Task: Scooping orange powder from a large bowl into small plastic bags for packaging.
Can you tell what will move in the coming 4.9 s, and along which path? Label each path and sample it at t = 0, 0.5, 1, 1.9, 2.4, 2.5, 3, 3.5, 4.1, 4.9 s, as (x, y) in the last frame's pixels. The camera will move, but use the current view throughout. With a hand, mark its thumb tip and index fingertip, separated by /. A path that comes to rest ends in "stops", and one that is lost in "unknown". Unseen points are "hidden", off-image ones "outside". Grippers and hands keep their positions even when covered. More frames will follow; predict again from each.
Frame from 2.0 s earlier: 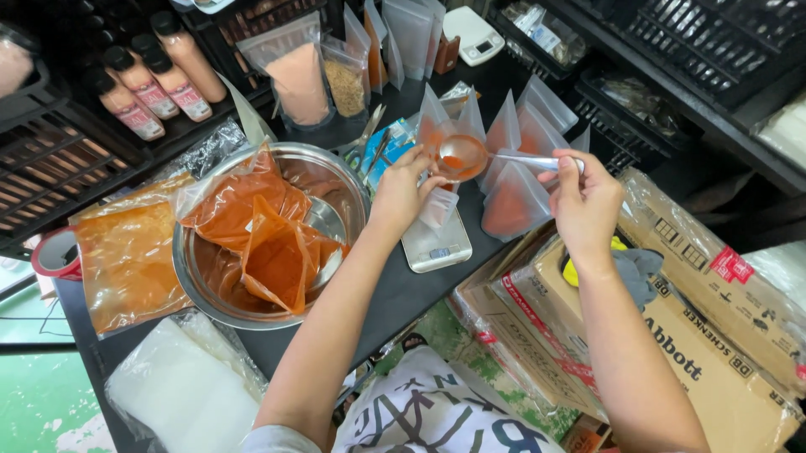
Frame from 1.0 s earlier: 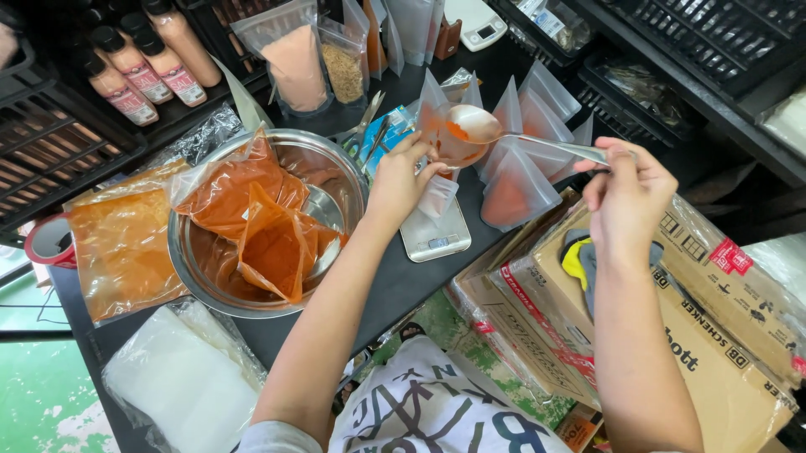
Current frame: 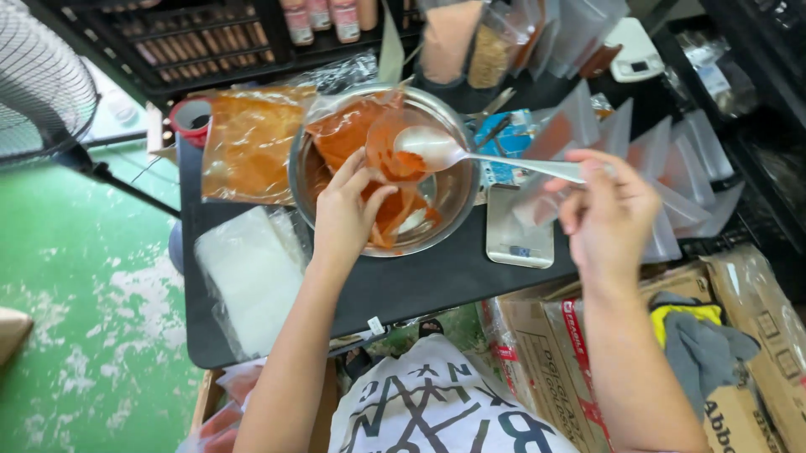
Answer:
long metal spoon: (497, 160) (413, 206) (531, 168) (668, 211) (732, 243) (724, 252) (657, 208) (645, 200) (709, 219) (395, 214)
translucent plastic funnel: (401, 148) (383, 183) (301, 170) (324, 170) stops
frosted zip pouch with orange powder: (542, 199) (542, 199) (542, 199) (542, 199) (549, 188) (554, 191) (568, 213) (569, 215) (548, 200) (559, 195)
left hand: (392, 187)/(380, 185) (374, 218)/(363, 211) (299, 207)/(302, 209) (350, 194)/(341, 174) (540, 172)/(533, 176) (539, 167)/(533, 174) (561, 194)/(556, 196) (564, 195)/(560, 200) (543, 171)/(539, 179) (442, 233)/(428, 217)
right hand: (587, 160)/(568, 159) (446, 233)/(435, 229) (618, 210)/(600, 201) (752, 269)/(732, 262) outside outside/(801, 293) (690, 197)/(676, 205) (673, 197)/(659, 202) (787, 243)/(762, 241) (436, 237)/(444, 236)

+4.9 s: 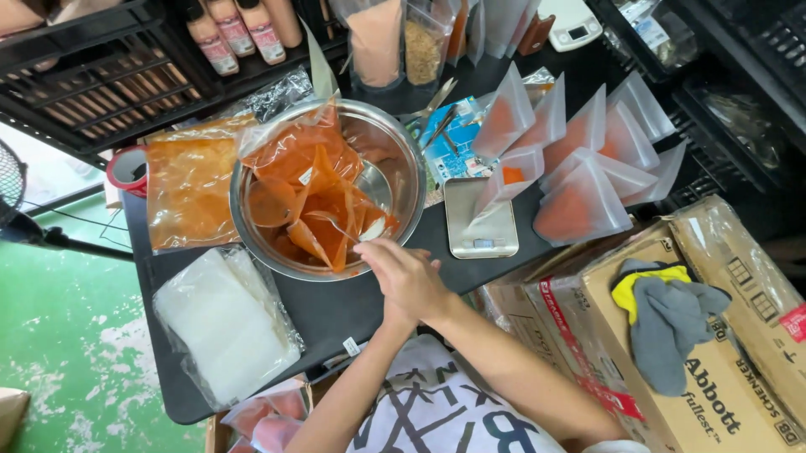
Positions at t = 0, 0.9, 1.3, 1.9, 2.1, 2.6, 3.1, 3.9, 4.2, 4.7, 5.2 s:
long metal spoon: (345, 234) (349, 217) (332, 214) (346, 211) (360, 216) (452, 218) (613, 166) (558, 126) (459, 151) (331, 206) (325, 229)
left hand: (391, 248)/(374, 234) (440, 296)/(436, 302) (414, 306)/(410, 314) (416, 302)/(415, 305) (422, 300)/(421, 302) (441, 302)/(437, 308) (449, 299)/(442, 308) (428, 292)/(424, 301) (427, 294)/(415, 309) (403, 306)/(396, 319) (405, 307)/(400, 319)
right hand: (391, 250)/(399, 247) (357, 215)/(353, 213) (338, 211)/(335, 210) (370, 212)/(363, 208) (404, 219)/(392, 213) (541, 228)/(518, 226) (729, 154)/(691, 153) (614, 42)/(606, 66) (546, 86)/(517, 99) (343, 184)/(344, 196) (316, 217)/(330, 222)

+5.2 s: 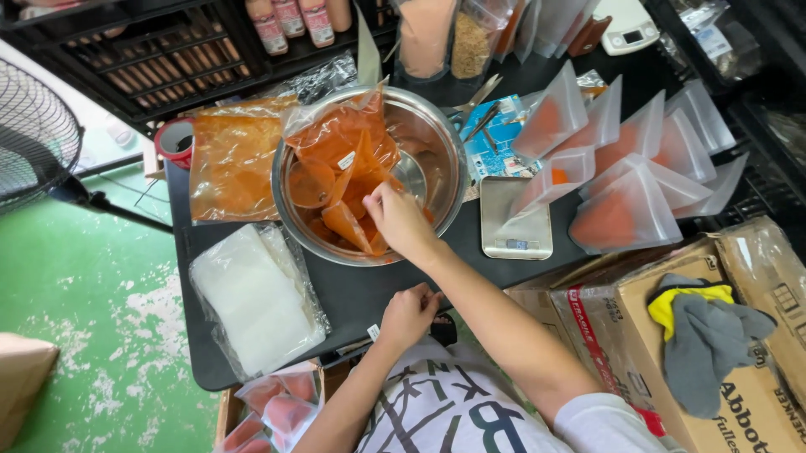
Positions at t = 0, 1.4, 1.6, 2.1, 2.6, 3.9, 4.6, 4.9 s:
frosted zip pouch with orange powder: (550, 184) (527, 240) (526, 235) (525, 235) (534, 116) (510, 129) stops
left hand: (436, 298)/(430, 309) (524, 193)/(534, 201) (518, 188)/(531, 192) (501, 188)/(511, 188) (499, 188)/(486, 179) (269, 312)/(272, 308) (294, 303)/(301, 300) (291, 306)/(293, 303)
right hand: (362, 198)/(373, 206) (544, 194)/(546, 197) (559, 208)/(564, 211) (579, 216)/(580, 220) (544, 133)/(541, 132) (320, 296)/(308, 282) (296, 296)/(294, 309) (301, 290)/(300, 300)

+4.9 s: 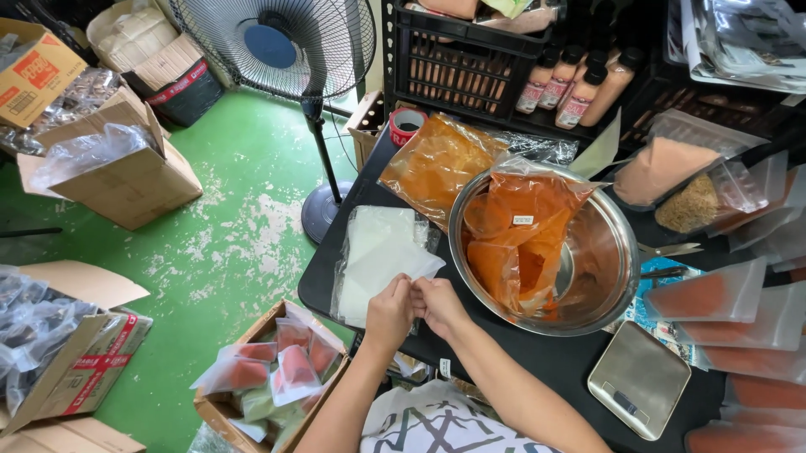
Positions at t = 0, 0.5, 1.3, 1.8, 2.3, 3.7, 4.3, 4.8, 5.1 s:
translucent plastic funnel: (482, 216) (482, 216) (482, 216) (482, 216) (482, 216) (480, 214) (500, 200) (477, 228) (470, 231)
frosted zip pouch: (395, 267) (395, 269) (417, 269) (430, 258) (430, 258) (413, 263) (439, 250) (456, 273) (452, 278)
left hand: (405, 290)/(410, 288) (400, 272)/(404, 271) (396, 284)/(386, 249) (373, 260)/(374, 254) (380, 256)/(385, 250) (410, 272)/(405, 231) (451, 285)/(425, 208) (485, 280)/(438, 211) (480, 283)/(433, 217)
right hand: (411, 284)/(406, 290) (406, 283)/(410, 287) (428, 290)/(428, 270) (450, 275)/(452, 247) (447, 273)/(449, 245) (464, 231)/(470, 228) (514, 230)/(517, 232) (545, 286)/(542, 285) (517, 307)/(514, 306)

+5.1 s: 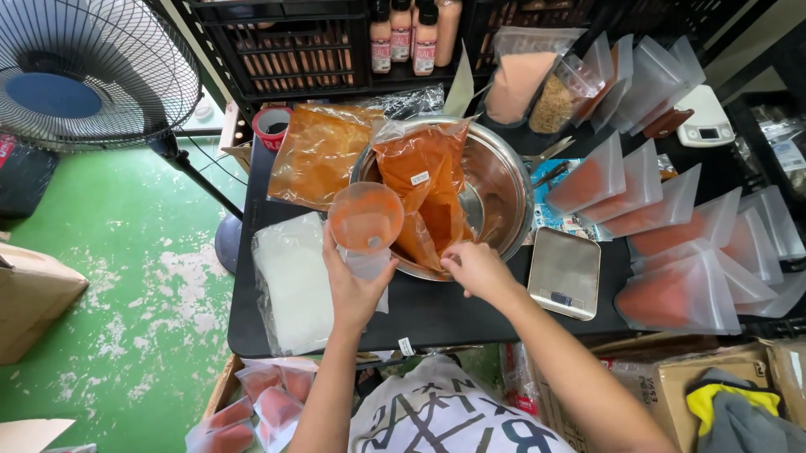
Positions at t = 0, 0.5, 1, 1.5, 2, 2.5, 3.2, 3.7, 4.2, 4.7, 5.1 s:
long metal spoon: hidden hidden hidden (446, 225) (486, 210) (443, 230) (435, 217) (474, 223) (493, 198) (454, 264) (448, 282)
translucent plastic funnel: (365, 218) (362, 224) (354, 224) (352, 225) (348, 224) (359, 228) (357, 234) (370, 238) (407, 232) (401, 257) (403, 258)
frosted zip pouch: (369, 269) (367, 274) (361, 274) (357, 276) (357, 275) (368, 279) (367, 288) (380, 290) (407, 279) (401, 299) (401, 300)
left hand: (397, 262)/(324, 218) (395, 263)/(321, 223) (389, 264)/(315, 229) (386, 266)/(311, 229) (385, 264)/(311, 228) (395, 268)/(323, 229) (397, 276)/(320, 238) (412, 278)/(337, 240) (434, 283)/(371, 240) (425, 285)/(360, 258) (421, 289)/(363, 263)
right hand: (443, 264)/(441, 264) (435, 265)/(436, 236) (431, 259)/(429, 239) (440, 216)/(437, 213) (499, 215)/(509, 217) (451, 218)/(448, 216) (468, 213)/(462, 208) (519, 220)/(513, 212) (555, 191)/(546, 181) (509, 290)/(489, 282) (511, 315)/(490, 301)

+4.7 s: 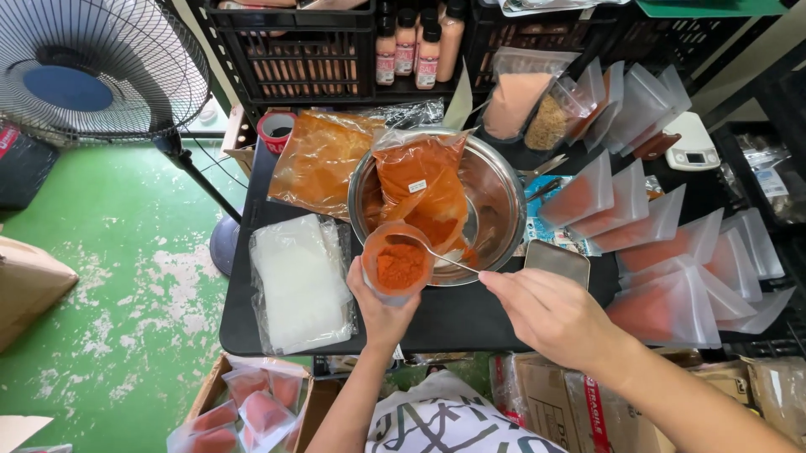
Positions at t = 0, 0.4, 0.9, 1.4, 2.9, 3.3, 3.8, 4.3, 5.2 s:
long metal spoon: (447, 260) (441, 276) (473, 222) hidden (469, 215) (438, 250) (446, 272) (433, 272) (418, 288)
translucent plastic funnel: (397, 258) (398, 260) (380, 260) (362, 265) (400, 247) (395, 259) (395, 268) (385, 270) (384, 271)
frosted zip pouch: (394, 298) (394, 300) (382, 299) (369, 304) (398, 284) (394, 298) (393, 303) (385, 305) (383, 304)
left hand: (418, 286)/(357, 257) (415, 291)/(360, 262) (403, 287)/(343, 261) (395, 289)/(328, 263) (418, 280)/(365, 247) (412, 287)/(360, 256) (411, 292)/(362, 260) (405, 293)/(352, 259) (407, 298)/(356, 249)
right hand: (499, 288)/(480, 279) (500, 310)/(480, 295) (507, 239)/(499, 231) (444, 226)/(446, 228) (528, 212)/(520, 200) (484, 263)/(467, 258) (504, 270)/(489, 266) (484, 280)/(471, 280) (467, 308)/(450, 304)

